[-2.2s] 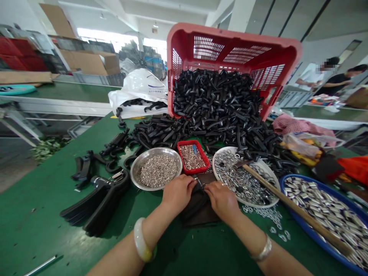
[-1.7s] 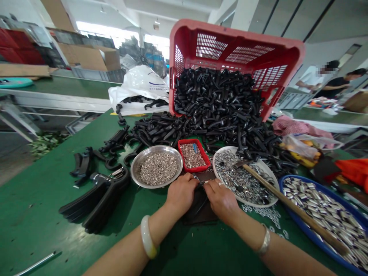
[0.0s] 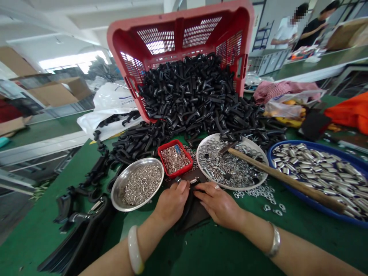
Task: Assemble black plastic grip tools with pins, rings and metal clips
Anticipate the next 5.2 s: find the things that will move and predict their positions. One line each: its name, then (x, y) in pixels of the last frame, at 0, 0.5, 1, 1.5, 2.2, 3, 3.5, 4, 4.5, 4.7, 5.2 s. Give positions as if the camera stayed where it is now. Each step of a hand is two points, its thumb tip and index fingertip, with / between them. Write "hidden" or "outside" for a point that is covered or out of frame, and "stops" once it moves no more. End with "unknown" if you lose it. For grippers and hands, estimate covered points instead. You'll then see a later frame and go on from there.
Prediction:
wooden-handled hammer: (276, 174) (265, 167) (237, 184) (226, 196) (221, 197) (241, 170) (249, 160) (264, 167) stops
black two-handled grip tool: (189, 201) (192, 194) (192, 194) (192, 192) (188, 194) (187, 198) (154, 206) (118, 213) (84, 220) stops
silver metal spring: hidden hidden hidden hidden hidden hidden hidden hidden (278, 180) (275, 188) (257, 187)
left hand: (182, 192)/(189, 184) (188, 199)/(192, 189) (189, 212)/(190, 188) (185, 214)/(190, 188) (184, 214)/(178, 185) (182, 225)/(175, 196) unknown
right hand: (203, 202)/(192, 194) (278, 173)/(273, 168) (261, 214)/(250, 189) (264, 210)/(241, 188) (256, 216)/(236, 193) unknown

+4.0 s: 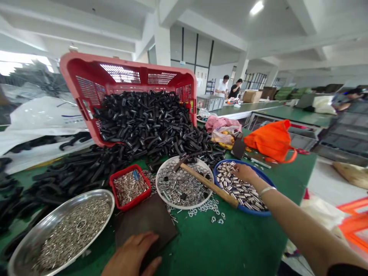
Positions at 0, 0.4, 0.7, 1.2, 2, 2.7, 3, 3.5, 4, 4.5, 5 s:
black plastic grip handle: hidden hidden hidden hidden hidden hidden hidden hidden (144, 215) (157, 231) (136, 222)
silver metal spring: hidden (216, 191) (215, 199) (202, 201) (177, 213) (175, 202) (175, 193) (180, 199) (181, 191) (184, 192) (180, 190)
small metal ring: hidden hidden hidden (184, 210) (174, 217) (174, 211) hidden hidden hidden hidden hidden
left hand: (155, 260)/(159, 240) (182, 222)/(184, 216) (191, 219)/(192, 218) (184, 212)/(186, 212) (175, 214)/(174, 217) (173, 216)/(174, 214) (149, 194)/(151, 193) (158, 169)/(156, 165) (138, 202)/(140, 201) (162, 230)/(147, 214) (147, 222)/(134, 201)
right hand: (235, 171)/(235, 170) (216, 191)/(214, 186) (213, 203)/(213, 199) (201, 208)/(199, 202) (184, 214)/(176, 211) (172, 205)/(171, 199) (171, 200)/(171, 193) (176, 203)/(176, 200) (175, 195)/(176, 189) (178, 198)/(180, 190) (174, 195)/(176, 189)

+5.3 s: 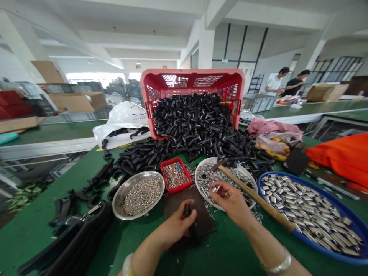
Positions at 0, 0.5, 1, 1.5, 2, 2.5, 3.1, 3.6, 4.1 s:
black plastic grip handle: (190, 221) (192, 216) (192, 218) (191, 223) (189, 213) stops
silver metal spring: (216, 189) (209, 187) (200, 189) (200, 191) hidden hidden hidden hidden (195, 196)
left hand: (197, 208)/(197, 203) (193, 199)/(199, 202) (191, 190)/(199, 203) (192, 194)/(200, 205) (188, 194)/(194, 203) stops
right hand: (211, 192)/(210, 186) (204, 192)/(204, 185) (196, 195)/(197, 189) (193, 195)/(195, 194) (206, 181)/(206, 180) (210, 183)/(211, 183) (210, 180)/(208, 179) (206, 180)/(206, 181) (192, 199)/(188, 192)

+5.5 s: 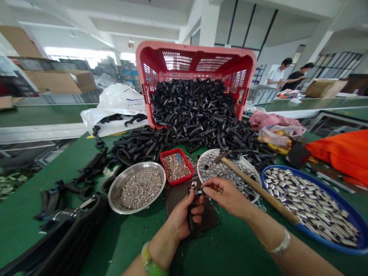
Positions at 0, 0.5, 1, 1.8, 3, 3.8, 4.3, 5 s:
wooden-handled hammer: (256, 187) (256, 187) (256, 187) (256, 187) (256, 187) (256, 187) (248, 179) (249, 180)
black plastic grip handle: (191, 211) (183, 203) (186, 195) (187, 203) (189, 195) (181, 198) (188, 199) (190, 200)
silver metal spring: (193, 185) (186, 182) (185, 178) (184, 183) hidden (202, 196) stops
small metal clip: (199, 192) (185, 205) (192, 197) (192, 188) (193, 198) (193, 204) (193, 204) (195, 202)
left hand: (192, 187)/(200, 196) (176, 195)/(187, 204) (186, 194)/(193, 195) (187, 182)/(190, 191) (195, 214)/(187, 188) (178, 161)/(175, 164) (192, 186)/(194, 187) (197, 189)/(192, 190)
right hand: (203, 190)/(200, 190) (197, 223)/(186, 212) (199, 208)/(195, 202) (196, 185)/(198, 189) (198, 193)/(199, 194) (230, 188)/(226, 187) (252, 184)/(251, 180) (251, 185)/(253, 182)

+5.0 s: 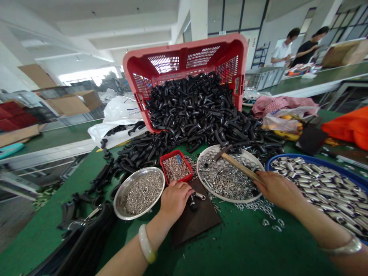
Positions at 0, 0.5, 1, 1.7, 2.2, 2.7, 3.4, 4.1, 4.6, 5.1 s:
wooden-handled hammer: (252, 175) (221, 201) (218, 205) (249, 182) stops
black plastic grip handle: (191, 201) (185, 200) (185, 199) (192, 189) (190, 206) (183, 190) (194, 203) (198, 218) (193, 198) (191, 209)
black plastic lever handle: hidden hidden hidden hidden hidden (160, 187) (185, 175) (190, 189) stops
silver metal spring: (200, 196) (199, 195) (198, 196) (197, 188) (196, 182) (192, 170) (204, 179) (197, 196) (193, 188) (197, 201)
small metal clip: (193, 203) (191, 199) (190, 201) hidden hidden hidden hidden hidden hidden (193, 216)
left hand: (194, 190)/(191, 191) (195, 208)/(185, 192) (194, 209)/(183, 193) (198, 196)/(184, 183) unknown
right hand: (254, 179)/(256, 177) (244, 223)/(228, 198) (244, 227)/(229, 205) (190, 176)/(189, 180) (188, 184)/(191, 190) (183, 173)/(186, 177) (195, 181)/(197, 186) (190, 196)/(187, 188) (193, 181)/(187, 181) (179, 171)/(177, 170)

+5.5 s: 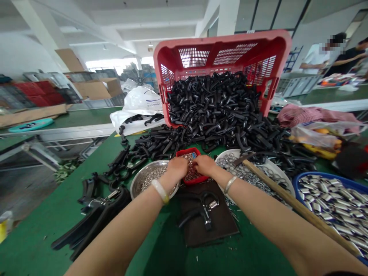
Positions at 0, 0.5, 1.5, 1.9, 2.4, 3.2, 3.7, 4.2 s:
wooden-handled hammer: (290, 199) (290, 199) (290, 199) (290, 199) (290, 199) (276, 206) (251, 240) (294, 212)
black plastic grip handle: (193, 214) (193, 214) (203, 212) (204, 211) (205, 212) (203, 210) (201, 210) (204, 215)
black plastic lever handle: (195, 196) (195, 196) (205, 194) (206, 194) (207, 194) (206, 195) (201, 195) (196, 195)
left hand: (190, 167)/(187, 167) (189, 161)/(188, 161) (203, 197)/(201, 198) (202, 198)/(201, 201) (204, 200)/(202, 202) (214, 231)/(203, 191) (214, 232)/(201, 192) (210, 227)/(203, 200)
right hand: (195, 166)/(194, 167) (210, 175)/(209, 178) (220, 204)/(218, 200) (223, 197)/(218, 197) (230, 204)/(219, 193) (292, 234)/(282, 212) (286, 271)/(263, 235) (293, 210)/(286, 196)

